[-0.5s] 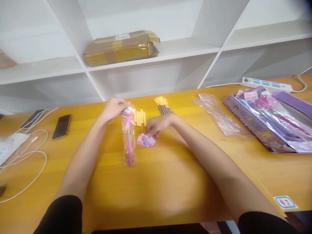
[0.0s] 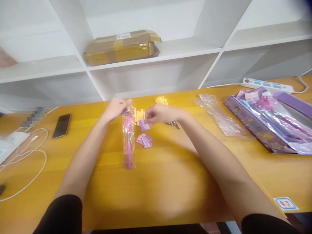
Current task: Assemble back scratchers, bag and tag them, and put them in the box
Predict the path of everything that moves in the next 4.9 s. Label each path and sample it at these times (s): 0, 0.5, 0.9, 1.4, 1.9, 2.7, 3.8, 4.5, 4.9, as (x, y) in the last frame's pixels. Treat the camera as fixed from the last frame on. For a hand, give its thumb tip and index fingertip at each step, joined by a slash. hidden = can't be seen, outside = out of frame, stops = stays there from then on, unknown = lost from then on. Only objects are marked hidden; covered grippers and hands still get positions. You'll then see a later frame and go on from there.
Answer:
pink back scratcher in clear bag: (129, 139) (131, 141) (131, 141) (132, 140) (132, 142) (134, 142) (135, 142) (140, 136) (140, 135)
small purple paper tag: (144, 125) (139, 102) (140, 100) (141, 100) (139, 105) (137, 110) (138, 112) (139, 108) (137, 108)
left hand: (134, 101)/(127, 109) (137, 97)/(132, 109) (138, 101)/(136, 108) (136, 99)/(137, 107) (135, 100)/(140, 105) (135, 101)/(138, 103) (137, 96)/(142, 104) (146, 116)/(146, 114) (144, 116)/(145, 113)
right hand: (144, 124)/(150, 124) (141, 103)/(143, 104) (143, 99)/(141, 100) (144, 97)/(139, 95) (142, 101)/(136, 100) (140, 104)/(133, 106) (141, 103)/(139, 98) (145, 105)/(141, 105) (145, 110)/(141, 112)

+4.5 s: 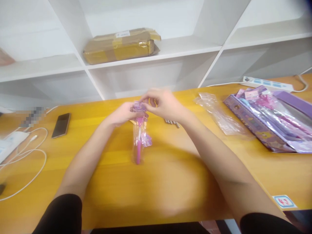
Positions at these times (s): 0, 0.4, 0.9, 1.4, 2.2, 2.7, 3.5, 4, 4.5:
left hand: (146, 115)/(146, 113) (144, 115)/(145, 113) (145, 114)/(147, 109) (143, 103)/(141, 110) (144, 107)/(150, 110) (142, 108)/(147, 111) (142, 110)/(148, 110) stops
right hand: (145, 104)/(141, 104) (145, 109)/(141, 112) (145, 107)/(143, 111) (149, 105)/(150, 111) (139, 107)/(152, 117) (141, 109)/(153, 118) (141, 109)/(153, 119) (141, 110)/(153, 119) (143, 111)/(153, 119)

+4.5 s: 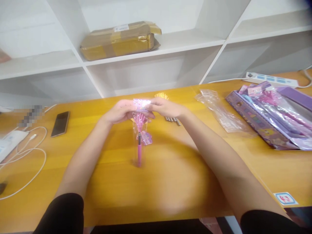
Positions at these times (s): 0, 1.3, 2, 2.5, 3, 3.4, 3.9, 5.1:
pink back scratcher in clear bag: (140, 134) (268, 66) (270, 103) (266, 103) hidden hidden hidden hidden
small purple paper tag: (141, 105) (278, 23) (262, 88) (260, 86) hidden hidden hidden hidden
yellow handle grip: (129, 118) (129, 118) (129, 118) (129, 118) (129, 118) (129, 118) (129, 118) (122, 123)
left hand: (140, 109)/(147, 110) (112, 94)/(116, 93) (114, 105)/(117, 104) (118, 107)/(121, 108) (117, 109)/(119, 107) (115, 114)/(117, 112) (116, 120)/(120, 118) (124, 121)/(124, 120)
right hand: (143, 108)/(153, 117) (246, 84)/(243, 77) (275, 102)/(279, 107) (276, 103)/(280, 107) unknown

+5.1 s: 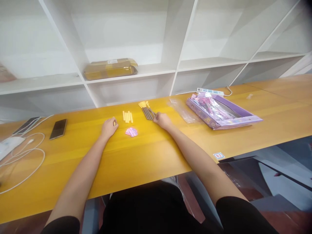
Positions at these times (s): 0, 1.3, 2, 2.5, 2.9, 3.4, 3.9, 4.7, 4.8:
yellow handle grip: (115, 123) (134, 126) (133, 127) stops
telescopic metal shaft with yellow claw: (154, 114) (153, 116) (149, 117) (150, 121) (149, 119) (148, 119) (148, 119) (148, 121) (148, 122)
left hand: (116, 124)/(116, 123) (132, 128)/(134, 126) (132, 129)/(134, 128) (133, 130)/(135, 130) (132, 129)/(134, 131) (132, 129)/(134, 131) (132, 129)/(134, 130) (131, 131)/(134, 129) (131, 132)/(134, 129)
right hand: (154, 119)/(156, 119) (144, 116)/(143, 121) (138, 118)/(135, 125) (158, 107)/(152, 116) (163, 105)/(153, 115) (161, 106)/(153, 116) (159, 106)/(152, 117) (158, 110)/(151, 120) (158, 110)/(150, 121)

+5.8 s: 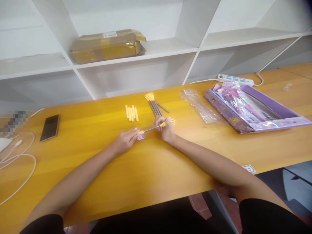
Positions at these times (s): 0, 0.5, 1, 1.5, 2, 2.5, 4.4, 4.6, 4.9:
yellow handle grip: (140, 133) (141, 133) (141, 134) (140, 134) (140, 130) (128, 119) (91, 110) (91, 110) (89, 113)
telescopic metal shaft with yellow claw: (157, 127) (156, 129) (156, 130) (154, 130) (153, 125) (153, 114) (141, 101) stops
left hand: (137, 136)/(142, 131) (138, 137)/(143, 132) (139, 138)/(144, 133) (138, 137)/(143, 133) (139, 133)/(140, 129) (125, 120)/(124, 121) (87, 105)/(87, 107) (88, 105)/(88, 107) (82, 105)/(80, 111)
right hand: (170, 117)/(157, 128) (167, 120)/(156, 130) (166, 121)/(155, 131) (165, 121)/(153, 130) (158, 115)/(151, 125) (165, 100)/(165, 112) (187, 86)/(182, 92) (187, 88)/(178, 91) (182, 88)/(174, 90)

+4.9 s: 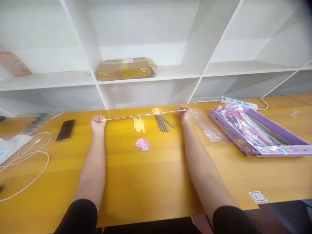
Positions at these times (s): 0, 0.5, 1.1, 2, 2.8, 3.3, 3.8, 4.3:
yellow handle grip: (102, 120) (101, 119) (121, 111) (125, 114) (95, 118) (101, 120) stops
telescopic metal shaft with yellow claw: (147, 115) (146, 114) (139, 109) (142, 112) (144, 114) (147, 116) stops
left hand: (98, 112)/(94, 117) (101, 105)/(104, 105) (120, 104)/(118, 109) (125, 109)/(123, 113) (103, 103)/(107, 102) (97, 114)/(93, 120) (100, 114)/(95, 119) (99, 114)/(95, 118)
right hand: (188, 105)/(180, 107) (187, 103)/(180, 104) (148, 103)/(137, 103) (148, 106)/(139, 106) (186, 105)/(180, 101) (189, 107)/(179, 105) stops

